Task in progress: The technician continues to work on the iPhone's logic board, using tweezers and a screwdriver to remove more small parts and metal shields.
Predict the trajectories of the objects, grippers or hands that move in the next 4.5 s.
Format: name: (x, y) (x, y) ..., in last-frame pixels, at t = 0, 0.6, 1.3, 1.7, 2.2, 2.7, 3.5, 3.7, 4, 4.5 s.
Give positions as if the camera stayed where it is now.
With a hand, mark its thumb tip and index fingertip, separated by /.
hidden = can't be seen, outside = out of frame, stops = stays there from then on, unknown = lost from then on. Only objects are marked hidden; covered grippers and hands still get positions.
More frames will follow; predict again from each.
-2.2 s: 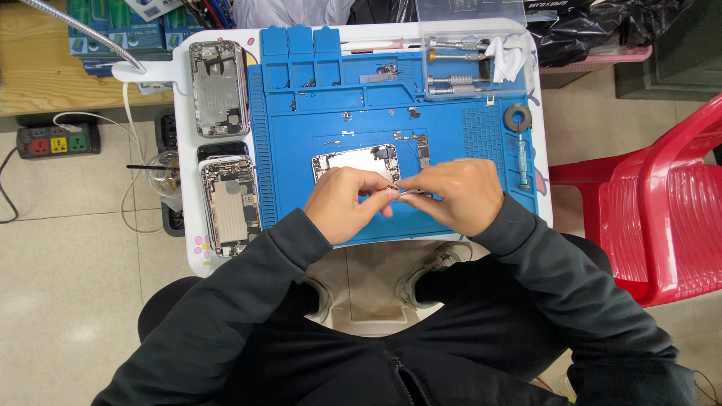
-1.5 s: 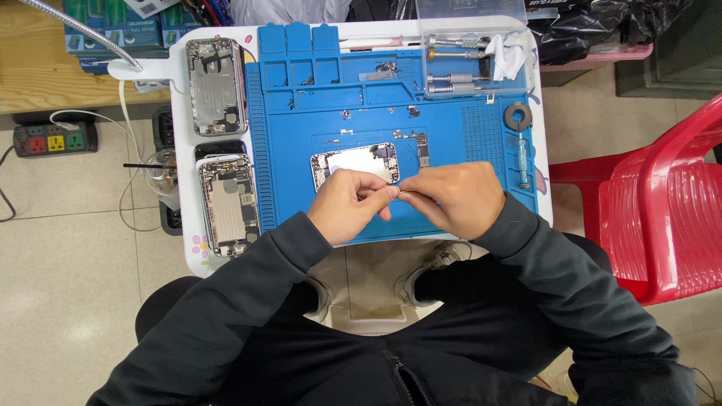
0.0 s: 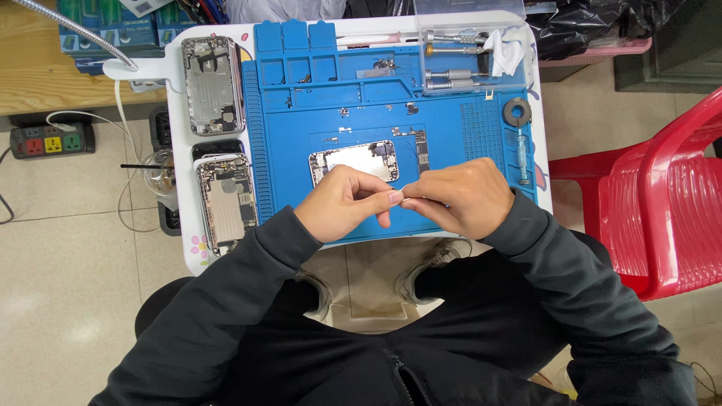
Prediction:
metal tweezers: (426, 200) hidden hidden (424, 196) (424, 189) (413, 173) (417, 148) (418, 154) (422, 157) (429, 164)
small metal phone part: (399, 197) (400, 199) (396, 196) (397, 193) (399, 185) (391, 171) (383, 149) (384, 150) (389, 160) (391, 162)
left hand: (396, 198)/(404, 208) (396, 203)/(403, 211) (390, 193)/(397, 203) (392, 195)/(398, 206) (393, 182)/(402, 191) (386, 163)/(398, 172) (377, 149)/(384, 143) (380, 152)/(388, 146) (385, 159)/(394, 153) (386, 164)/(395, 158)
right hand: (406, 196)/(406, 201) (406, 201)/(403, 203) (402, 193)/(396, 200) (401, 193)/(393, 197) (405, 184)/(393, 188) (403, 170)/(400, 171) (392, 142)/(381, 143) (396, 147)/(387, 142) (397, 153)/(387, 154) (399, 160)/(391, 160)

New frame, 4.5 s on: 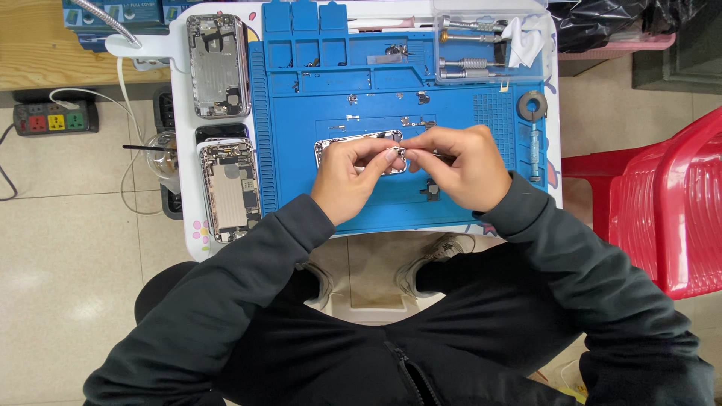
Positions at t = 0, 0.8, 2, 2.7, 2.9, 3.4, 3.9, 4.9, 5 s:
small metal phone part: (400, 151) (412, 162) (404, 158) (407, 168) (403, 168) (407, 163) (415, 173) (408, 167) (407, 167)
left hand: (396, 152)/(405, 147) (406, 164)/(416, 162) (396, 160)/(403, 156) (397, 168)/(402, 166) (396, 167)/(398, 164) (398, 164)/(402, 164) (412, 175)/(420, 177) (404, 166)/(410, 171) (403, 165)/(408, 171)
right hand: (410, 149)/(401, 148) (423, 158)/(412, 159) (412, 157)/(399, 153) (412, 166)/(399, 167) (409, 163)/(398, 162) (412, 162)/(404, 164) (417, 170)/(413, 176) (417, 159)/(407, 169) (416, 160)/(406, 167)

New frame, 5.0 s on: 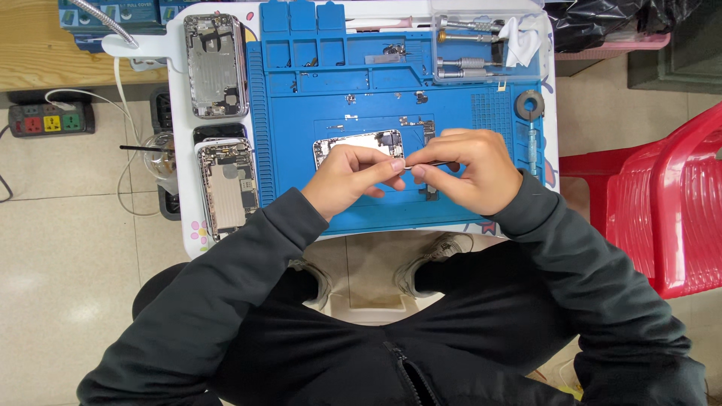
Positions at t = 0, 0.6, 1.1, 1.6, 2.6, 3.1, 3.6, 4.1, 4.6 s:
metal tweezers: (442, 165) hidden hidden (440, 190) (446, 187) (445, 188) (449, 185) (452, 186) (451, 175)
small metal phone part: (406, 167) (405, 185) (406, 188) (410, 190) (414, 191) (413, 192) (416, 193) (419, 193) (413, 182)
left hand: (401, 164)/(407, 170) (399, 186)/(402, 195) (401, 192)/(405, 202) (406, 195)/(407, 206) (411, 195)/(411, 209) (410, 197)/(409, 211) (414, 196)/(413, 211) (413, 195)/(414, 210) (413, 181)/(412, 196)
right hand: (415, 160)/(405, 167) (413, 179)/(404, 181) (415, 184)/(404, 187) (418, 186)/(404, 189) (419, 190)/(408, 190) (420, 190)/(407, 190) (421, 193)/(409, 191) (422, 193)/(410, 190) (421, 182)/(406, 174)

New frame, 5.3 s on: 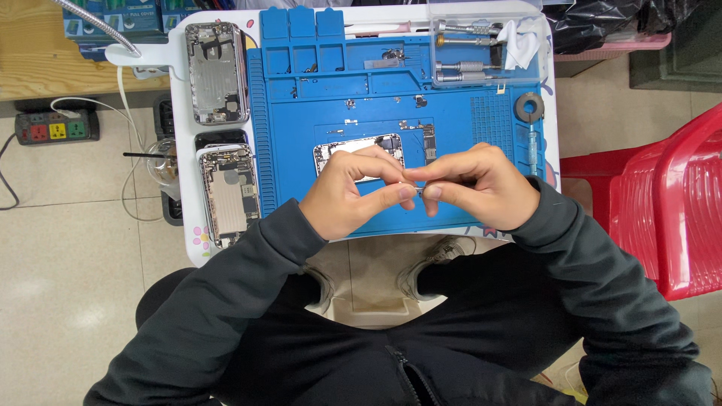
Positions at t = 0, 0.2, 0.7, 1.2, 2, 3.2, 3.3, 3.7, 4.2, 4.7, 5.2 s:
metal tweezers: (449, 182) (449, 179) (439, 169) (431, 169) (427, 167) (434, 162) (434, 162) (431, 163) (437, 171) stops
small metal phone part: (415, 188) (410, 177) (406, 169) (404, 168) (404, 167) (403, 158) (403, 158) (402, 162) (403, 164) stops
left hand: (413, 188)/(412, 201) (410, 178)/(409, 189) (400, 169)/(400, 175) (396, 169)/(397, 169) (395, 167)/(398, 165) (399, 154)/(405, 169) (399, 154)/(405, 169) (400, 157)/(406, 173) (397, 164)/(399, 163) (402, 164)/(409, 172) (404, 165)/(410, 168)
right hand: (425, 188)/(405, 178) (420, 179)/(400, 166) (421, 170)/(396, 159) (413, 174)/(388, 155) (413, 178)/(396, 161) (418, 164)/(410, 157) (418, 163)/(413, 161) (414, 163)/(414, 163) (417, 162)/(400, 170) (414, 165)/(399, 165) (416, 165)/(399, 160)

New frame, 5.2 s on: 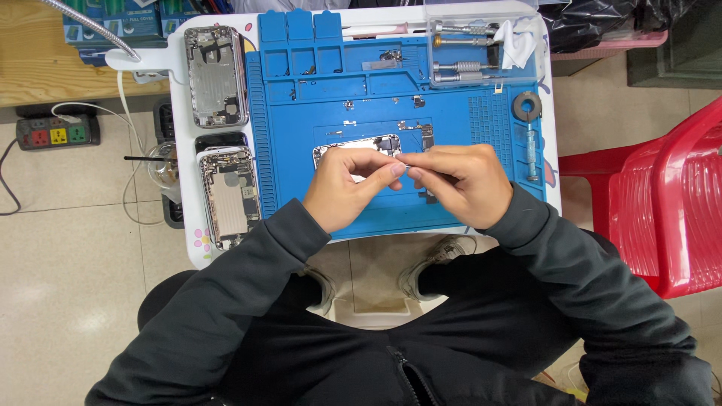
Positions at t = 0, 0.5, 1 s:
left hand: (402, 165)/(408, 169) (392, 166)/(397, 167) (402, 161)/(407, 145)

